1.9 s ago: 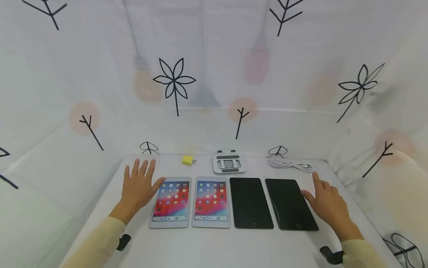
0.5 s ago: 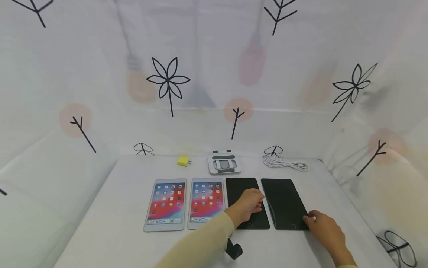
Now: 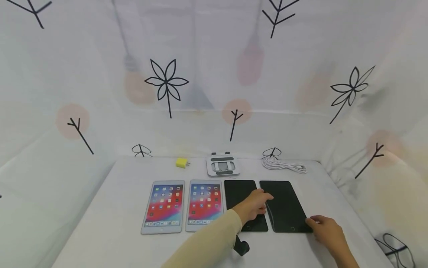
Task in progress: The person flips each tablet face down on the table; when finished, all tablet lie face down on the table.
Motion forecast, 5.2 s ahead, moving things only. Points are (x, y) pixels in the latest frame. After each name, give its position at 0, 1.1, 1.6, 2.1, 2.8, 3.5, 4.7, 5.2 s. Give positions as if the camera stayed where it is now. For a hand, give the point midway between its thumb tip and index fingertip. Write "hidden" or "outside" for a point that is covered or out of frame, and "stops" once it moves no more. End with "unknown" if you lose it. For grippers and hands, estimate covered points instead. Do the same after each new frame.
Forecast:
black tablet with gray back: (285, 205) (289, 203) (286, 200) (280, 194) (284, 196) (284, 204) stops
left hand: (275, 195) (282, 195) (292, 191) (289, 186) (282, 192) (279, 203) (274, 200) (235, 190)
right hand: (316, 221) (310, 213) (302, 207) (288, 206) (307, 216) (311, 216) unknown

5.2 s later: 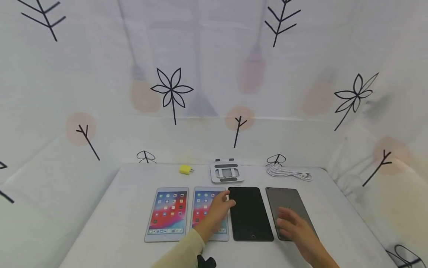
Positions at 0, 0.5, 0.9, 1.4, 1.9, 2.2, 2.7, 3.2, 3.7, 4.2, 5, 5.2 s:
black tablet with gray back: (249, 213) (249, 213) (250, 213) (251, 207) (246, 204) (247, 204) (251, 199) (252, 203) (252, 210) stops
left hand: (239, 197) (243, 200) (247, 201) (254, 198) (256, 193) (253, 192) (247, 190) (247, 199) (243, 205) (243, 206) (244, 205) (239, 204)
right hand: (286, 216) (278, 217) (281, 216) (275, 214) (255, 216) (254, 218) (270, 220) (276, 223) (277, 226) stops

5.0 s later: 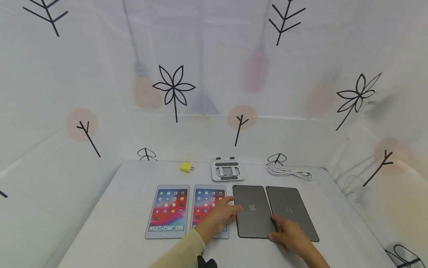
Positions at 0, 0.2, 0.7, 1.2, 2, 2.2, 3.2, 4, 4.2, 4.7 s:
white tablet with gold back: (210, 211) (210, 211) (210, 211) (210, 211) (210, 207) (209, 206) (210, 203) (214, 198) (213, 200) (213, 203)
left hand: (244, 204) (239, 202) (203, 197) (205, 198) (212, 195) (214, 194) (212, 189) (204, 192) (203, 196) (203, 201)
right hand: (277, 229) (275, 226) (251, 220) (233, 220) (230, 217) (226, 217) (219, 219) (235, 217) (235, 219) (236, 221)

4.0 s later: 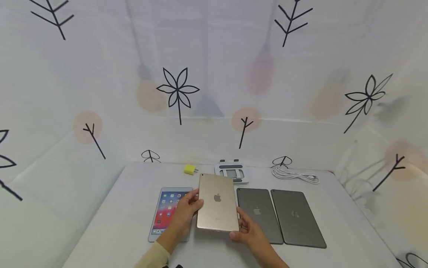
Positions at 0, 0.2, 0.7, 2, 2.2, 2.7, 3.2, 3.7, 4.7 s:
white tablet with gold back: (217, 201) (217, 203) (217, 206) (218, 212) stops
left hand: (208, 195) (207, 199) (207, 205) (205, 206) (206, 206) (207, 205) (196, 207) (159, 206) (160, 207)
right hand: (239, 221) (239, 223) (240, 225) (240, 232) (241, 232) (241, 233) (239, 229) (216, 223) (194, 215)

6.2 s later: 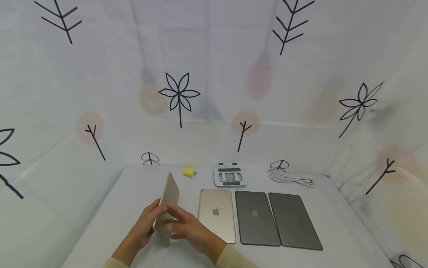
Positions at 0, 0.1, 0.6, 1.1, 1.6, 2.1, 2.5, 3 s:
left hand: (173, 202) (171, 202) (162, 200) (161, 204) (157, 207) (153, 206) stops
right hand: (173, 216) (174, 218) (191, 216) stops

